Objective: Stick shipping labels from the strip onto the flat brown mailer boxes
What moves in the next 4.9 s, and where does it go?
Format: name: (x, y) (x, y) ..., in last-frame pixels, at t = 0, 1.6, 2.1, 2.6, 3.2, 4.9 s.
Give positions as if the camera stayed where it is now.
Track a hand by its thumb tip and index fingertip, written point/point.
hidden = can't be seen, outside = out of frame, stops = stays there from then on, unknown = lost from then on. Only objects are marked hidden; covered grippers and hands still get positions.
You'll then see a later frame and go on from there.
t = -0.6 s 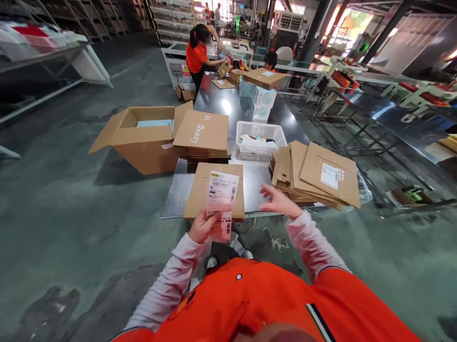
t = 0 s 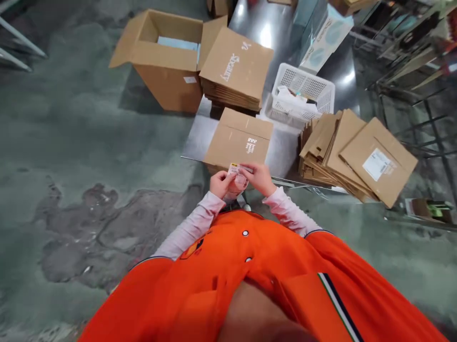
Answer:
strip of shipping labels: (236, 181) (245, 141) (242, 170) (229, 173) (220, 177) hidden
flat brown mailer box: (240, 142) (391, 129) (372, 157) stops
left hand: (237, 174)/(231, 181) (243, 139)/(234, 138) (240, 168)/(236, 167) (232, 168)/(231, 170) (226, 168)/(222, 175) unknown
right hand: (239, 170)/(238, 169) (410, 166)/(405, 161) (237, 172)/(236, 168) (234, 166)/(237, 163) (228, 165)/(230, 164) (226, 173)/(223, 163)

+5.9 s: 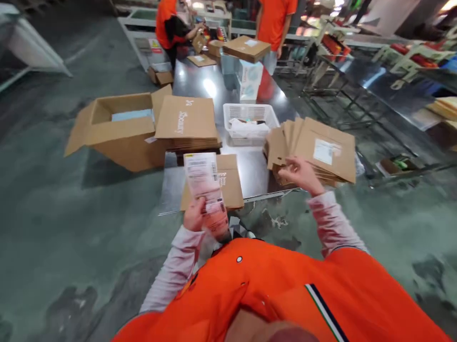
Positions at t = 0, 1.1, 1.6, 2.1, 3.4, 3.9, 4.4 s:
strip of shipping labels: hidden (201, 212) (229, 211) (288, 209) (288, 209) hidden hidden
right hand: (286, 172)/(289, 160) (209, 178)/(216, 167) (283, 225)/(285, 214) (385, 250)/(382, 248) (389, 122)/(383, 122) unknown

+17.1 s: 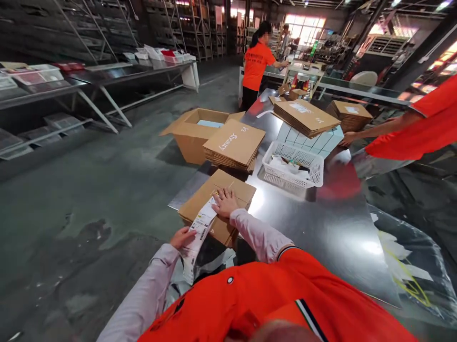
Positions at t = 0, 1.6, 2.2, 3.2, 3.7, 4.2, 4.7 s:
strip of shipping labels: (199, 231) hidden (207, 244) (197, 235) (168, 245) (195, 215) (217, 230)
flat brown mailer box: (217, 202) hidden (279, 222) (279, 222) (279, 222) (279, 222) hidden
flat brown mailer box: hidden hidden (222, 200) (222, 200) (222, 200) (227, 199) (276, 222)

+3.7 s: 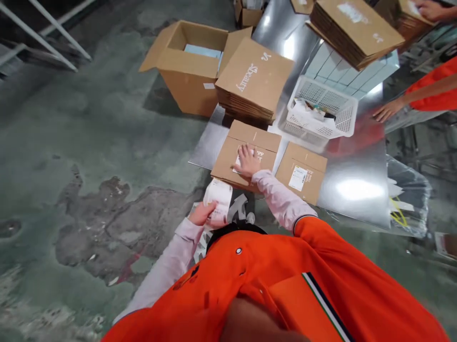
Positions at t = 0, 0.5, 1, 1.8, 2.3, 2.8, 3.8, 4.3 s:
strip of shipping labels: (218, 201) (230, 170) (263, 181) (241, 187) (217, 186) (239, 158) (245, 192) hidden
flat brown mailer box: (246, 155) (252, 153) (304, 174) (304, 174) (304, 174) (304, 174) hidden hidden
flat brown mailer box: hidden hidden (248, 156) (248, 156) (248, 156) (275, 146) (302, 173) (302, 173)
left hand: (218, 190)/(220, 191) (235, 147)/(234, 153) (261, 192)/(257, 185) (249, 190)/(245, 183) (218, 191)/(219, 194) (238, 152)/(240, 154) (252, 187)/(244, 189) unknown
right hand: (232, 169)/(235, 153) (270, 172)/(277, 170) (273, 187)/(268, 179) (247, 162)/(250, 161) (232, 197)/(229, 182) (291, 175)/(290, 173) (248, 176)/(249, 176) (232, 174)/(237, 158)

